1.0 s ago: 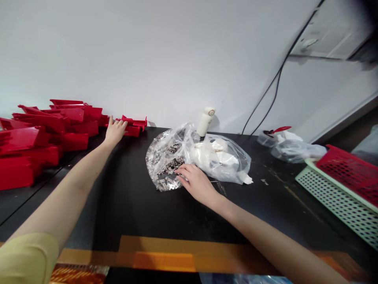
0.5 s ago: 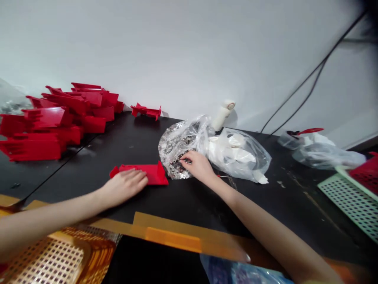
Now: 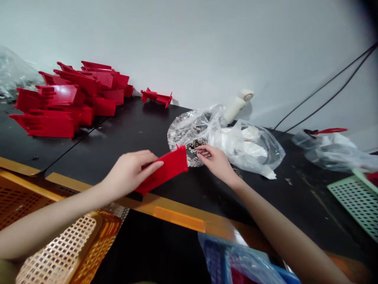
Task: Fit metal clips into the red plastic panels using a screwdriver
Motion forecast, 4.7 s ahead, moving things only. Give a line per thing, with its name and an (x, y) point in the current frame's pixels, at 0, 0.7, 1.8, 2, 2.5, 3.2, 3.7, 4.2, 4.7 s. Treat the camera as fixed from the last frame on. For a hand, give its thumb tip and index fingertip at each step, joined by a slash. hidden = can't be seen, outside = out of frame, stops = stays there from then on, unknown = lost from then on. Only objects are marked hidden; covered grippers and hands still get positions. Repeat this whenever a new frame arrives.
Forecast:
red plastic panel: (164, 169) (143, 169) (171, 194) (176, 195) (175, 191) (176, 191) (176, 189) (179, 183) (179, 184)
small metal clip: (197, 150) (182, 168) (186, 162) (179, 161) (176, 163) (174, 163) (172, 162) (165, 162) (164, 163)
left hand: (162, 164)/(157, 171) (133, 165)/(142, 159) (166, 185)/(160, 193) (170, 187)/(165, 195) (169, 184)/(165, 195) (169, 186)/(166, 196) (168, 185)/(165, 195) (172, 191)/(167, 200) (158, 165)/(154, 163)
right hand: (198, 154)/(196, 151) (181, 167)/(183, 167) (187, 162)/(186, 163) (183, 160)/(180, 163) (180, 162)/(178, 165) (182, 162)/(178, 164) (203, 149)/(197, 149) (238, 154)/(240, 157) (242, 148)/(247, 149)

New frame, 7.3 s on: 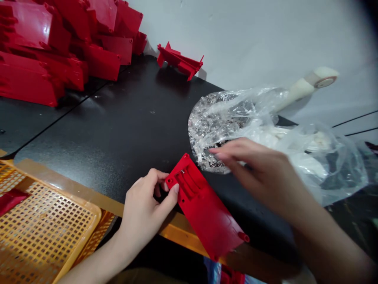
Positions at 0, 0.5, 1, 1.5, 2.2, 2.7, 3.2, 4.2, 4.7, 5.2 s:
red plastic panel: (205, 209) (211, 223) (208, 225) (202, 228) (204, 225) (203, 225) (204, 224) (197, 220) (200, 215) (199, 219)
purple-handled screwdriver: (255, 181) (254, 183) hidden (221, 252) (224, 231) (226, 236) (221, 219) (217, 239) hidden (239, 238)
small metal clip: (182, 171) (181, 192) (177, 193) (177, 193) (176, 194) (176, 194) (176, 194) (175, 196) (176, 193) (177, 193)
left hand: (174, 184)/(170, 184) (179, 202)/(168, 211) (175, 207)/(162, 213) (173, 211)/(162, 214) (174, 209)/(163, 213) (174, 209)/(164, 213) (175, 207)/(161, 214) (178, 211)/(163, 219) (178, 209)/(161, 216) (178, 211)/(165, 216)
right hand: (222, 159)/(211, 158) (245, 182)/(241, 175) (353, 199)/(309, 170) (180, 225)/(186, 230) (195, 196)/(205, 213) (192, 206)/(204, 220) (191, 196)/(203, 208) (196, 206)/(224, 241) (198, 194)/(223, 213) (197, 187)/(213, 210)

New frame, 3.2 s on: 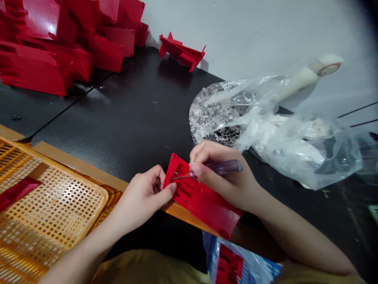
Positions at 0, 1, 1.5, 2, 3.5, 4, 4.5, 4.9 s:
red plastic panel: (201, 197) (196, 194) (199, 191) (197, 195) (197, 194) (197, 193) (201, 194) (208, 206)
purple-handled screwdriver: (211, 170) (206, 183) (209, 172) (215, 180) (214, 182) (209, 182) (232, 166) (257, 147)
small metal clip: (177, 173) (176, 175) (176, 173) (177, 173) (178, 173) (177, 173) (176, 175) (178, 181)
right hand: (189, 166)/(200, 177) (193, 173)/(216, 199) (195, 163)/(216, 176) (195, 157)/(209, 181) (198, 165)/(223, 194) (195, 166)/(214, 194) unknown

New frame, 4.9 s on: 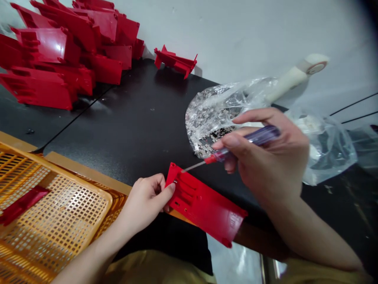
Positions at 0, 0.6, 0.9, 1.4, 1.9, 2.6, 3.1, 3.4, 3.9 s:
purple-handled screwdriver: (236, 147) (219, 174) (217, 176) (219, 179) (208, 181) (210, 177) (206, 180) (206, 179) (217, 187)
small metal clip: (175, 181) (182, 185) (182, 185) (181, 186) (182, 186) (182, 185) (183, 185) hidden hidden
left hand: (175, 182)/(162, 197) (179, 189)/(173, 210) (179, 189)/(171, 210) (179, 190)/(170, 209) (180, 190)/(173, 210) (179, 189)/(171, 210) (179, 190)/(172, 209) (180, 187)/(176, 196) (176, 184)/(175, 192)
right hand: (216, 137)/(239, 131) (201, 160)/(223, 173) (192, 164)/(219, 178) (195, 165)/(219, 180) (191, 172)/(205, 184) (194, 167)/(194, 181) (190, 168)/(203, 183) (192, 165)/(201, 175) (204, 169)/(214, 179)

